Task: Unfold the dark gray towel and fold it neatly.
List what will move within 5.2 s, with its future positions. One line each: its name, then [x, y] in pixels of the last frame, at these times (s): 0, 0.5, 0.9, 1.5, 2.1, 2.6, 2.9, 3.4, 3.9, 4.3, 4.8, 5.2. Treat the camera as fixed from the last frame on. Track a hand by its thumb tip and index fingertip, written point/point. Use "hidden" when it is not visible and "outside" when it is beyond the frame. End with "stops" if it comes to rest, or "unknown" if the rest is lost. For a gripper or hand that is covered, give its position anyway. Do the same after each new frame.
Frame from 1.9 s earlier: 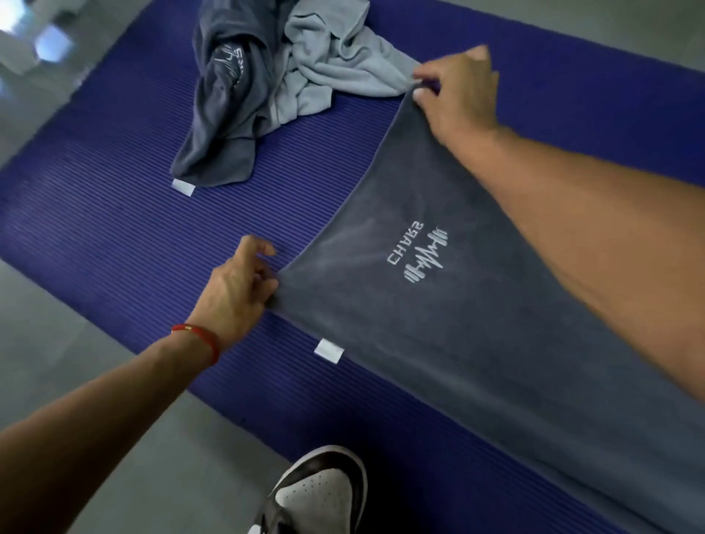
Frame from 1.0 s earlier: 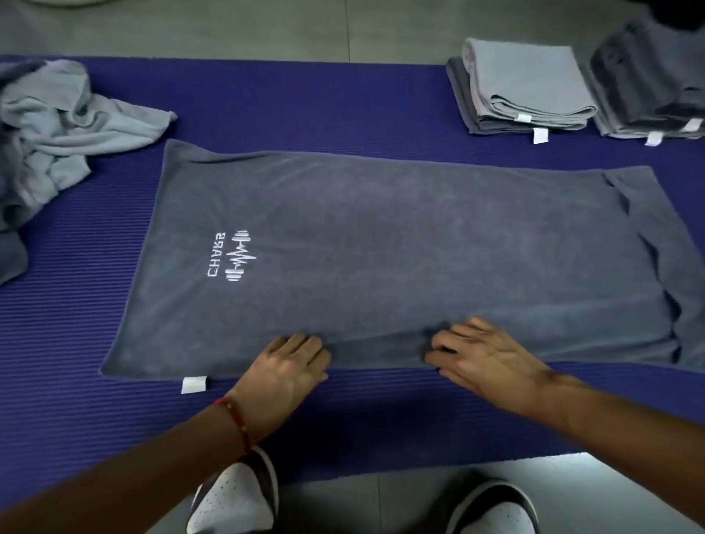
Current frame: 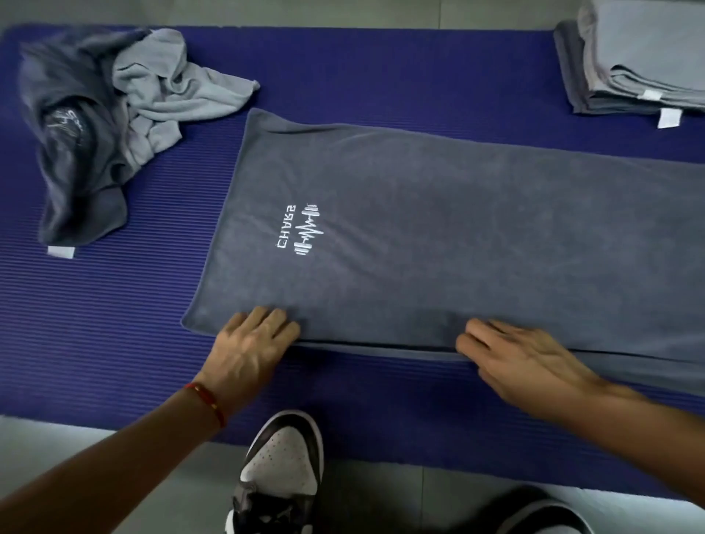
dark gray towel with white logo: [463, 248] [500, 252] [486, 277] [512, 283] [545, 270] [565, 270] [537, 264] [493, 259] [428, 261] [426, 258] [447, 250] [549, 256]
left hand: [277, 337]/[288, 333] [466, 320]/[503, 311] [587, 288]/[622, 264] [600, 248]/[617, 209] [582, 208]/[587, 173] [578, 206]/[588, 172] [568, 204]/[581, 167] [325, 162]/[335, 133] [284, 153]/[294, 134] [281, 148]/[296, 130] [275, 101]/[279, 92] [425, 47]/[450, 42]
right hand: [498, 369]/[475, 355] [656, 374]/[649, 357] outside outside outside outside outside [357, 270]/[382, 241] [235, 325]/[247, 283] [212, 318]/[229, 314] [366, 275]/[370, 284] outside

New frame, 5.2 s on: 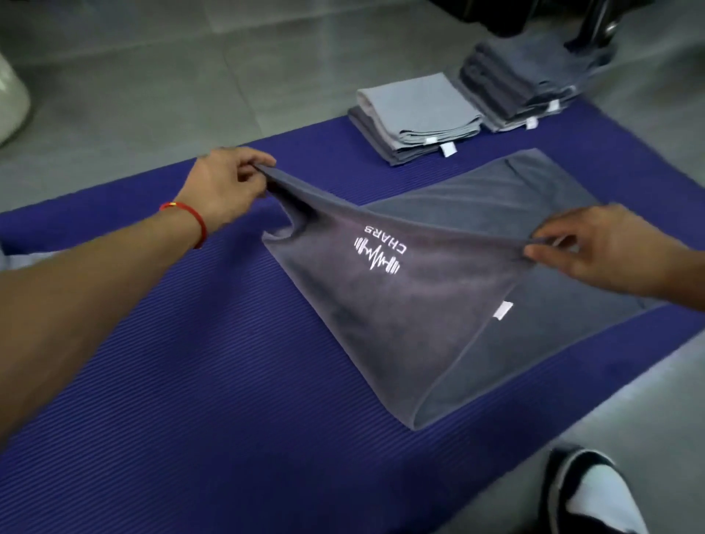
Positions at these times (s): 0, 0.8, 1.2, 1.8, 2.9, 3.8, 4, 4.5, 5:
dark gray towel with white logo: [430, 292] [496, 261] [499, 270] [497, 262] [234, 61] [203, 0] [229, 26] [307, 269] [343, 323]
left hand: [257, 177]/[275, 166] [546, 114]/[544, 114] [527, 146]/[521, 147] [532, 137]/[547, 129] outside outside outside [231, 440]/[227, 441] [242, 452]/[251, 436]
right hand: [529, 243]/[532, 250] [698, 273]/[682, 285] [666, 284]/[669, 281] [668, 283]/[663, 286] outside outside outside [461, 300]/[460, 303] [456, 287]/[452, 293]

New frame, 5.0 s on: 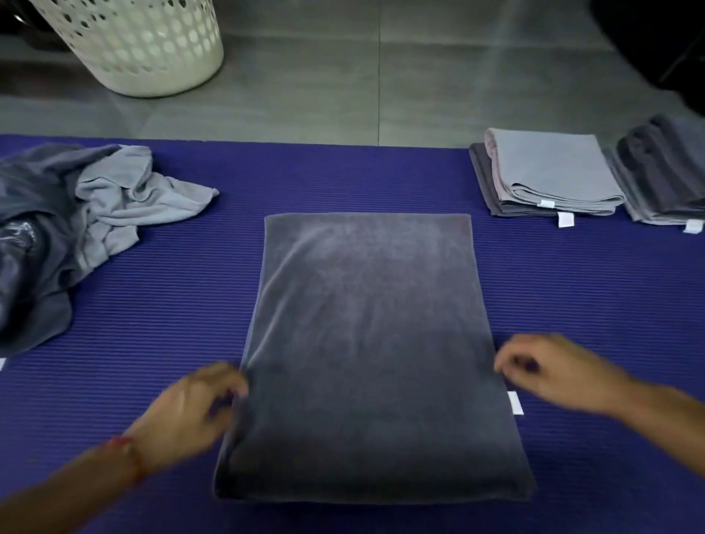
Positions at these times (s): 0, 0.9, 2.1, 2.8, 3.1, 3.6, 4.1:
dark gray towel with white logo: [371, 347] [374, 347] [371, 337] [366, 319] [367, 303] [367, 298] [363, 378]
left hand: [230, 411]/[244, 403] [266, 226]/[255, 221] [305, 491]/[325, 441] [228, 367]/[231, 358] [260, 317]/[252, 323] [238, 311]/[237, 317] [215, 410]/[217, 413]
right hand: [506, 372]/[498, 376] [470, 215]/[478, 213] [477, 497]/[444, 442] [512, 378]/[499, 361] [480, 327]/[482, 336] [498, 299]/[505, 312] [512, 393]/[528, 418]

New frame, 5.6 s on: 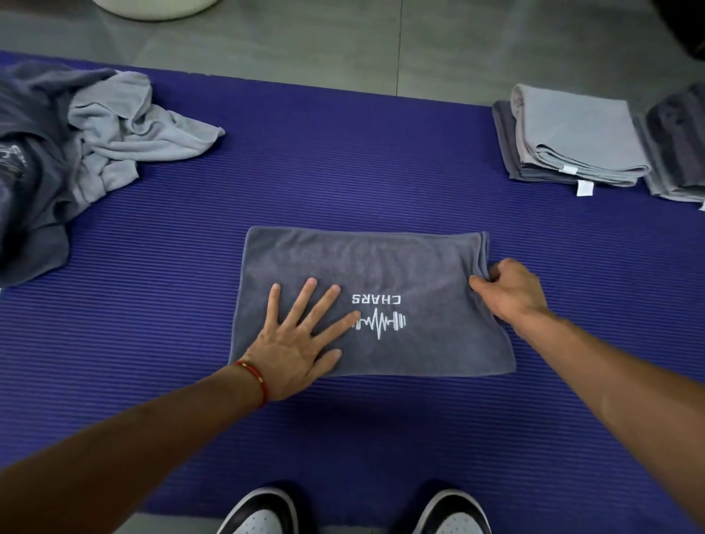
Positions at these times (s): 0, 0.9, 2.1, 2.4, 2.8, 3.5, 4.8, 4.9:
dark gray towel with white logo: [371, 299] [296, 301] [307, 298] [385, 294] [411, 300] [647, 114] hidden hidden
left hand: [338, 350]/[351, 309] [289, 232]/[301, 235] [273, 268]/[286, 244] [332, 310]/[324, 304] [344, 297]/[355, 232] [576, 132]/[595, 69] [87, 292]/[79, 251] [46, 264]/[37, 219]
right hand: [472, 276]/[482, 286] [299, 268]/[289, 257] [362, 336]/[379, 332] [444, 260]/[464, 270] [452, 301]/[480, 279] [701, 136]/outside [222, 307]/[199, 276] [226, 302]/[197, 273]

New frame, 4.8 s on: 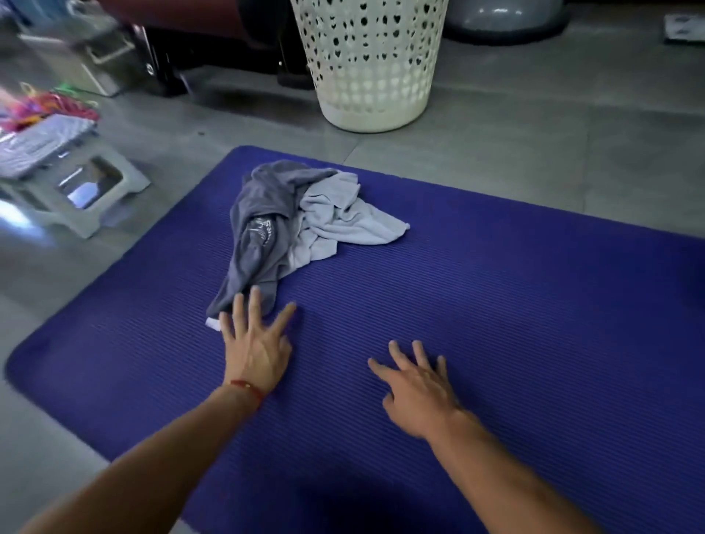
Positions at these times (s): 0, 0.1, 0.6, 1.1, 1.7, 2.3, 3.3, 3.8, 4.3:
dark gray towel with white logo: [260, 226] [260, 226] [291, 233] [361, 330] [435, 369] [422, 414] [460, 414] [524, 380] [501, 401]
left hand: [282, 344]/[285, 308] [261, 313]/[267, 277] [328, 334]/[349, 318] [359, 386]/[370, 374] [446, 393]/[438, 391] [380, 377]/[381, 362] [374, 416]/[356, 409] [456, 376]/[459, 359] [569, 354]/[563, 354]
right hand: [387, 394]/[371, 355] [392, 390]/[370, 352] [382, 357]/[372, 360] [454, 418]/[444, 418] [606, 395]/[593, 390] [498, 430]/[482, 414] [599, 453]/[582, 400] [473, 460]/[467, 376] [570, 362]/[581, 308]

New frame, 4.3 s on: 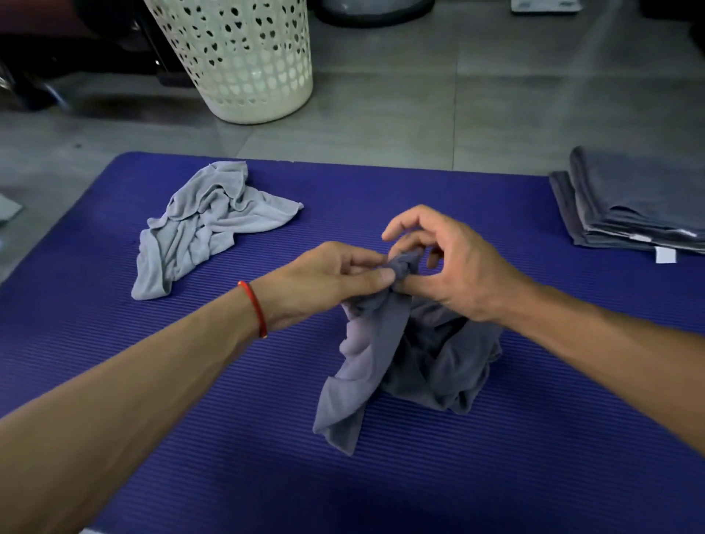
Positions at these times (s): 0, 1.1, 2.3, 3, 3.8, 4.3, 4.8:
dark gray towel with white logo: [408, 347] [512, 328] [520, 320] [552, 341] outside outside outside
left hand: [388, 278]/[394, 281] [501, 141]/[509, 150] [420, 208]/[430, 218] [511, 184]/[506, 188] outside [604, 401]/[659, 359] [436, 395]/[454, 377]
right hand: [392, 285]/[388, 239] [646, 442]/[677, 461] outside outside outside [637, 436]/[657, 384] [577, 311]/[569, 266]

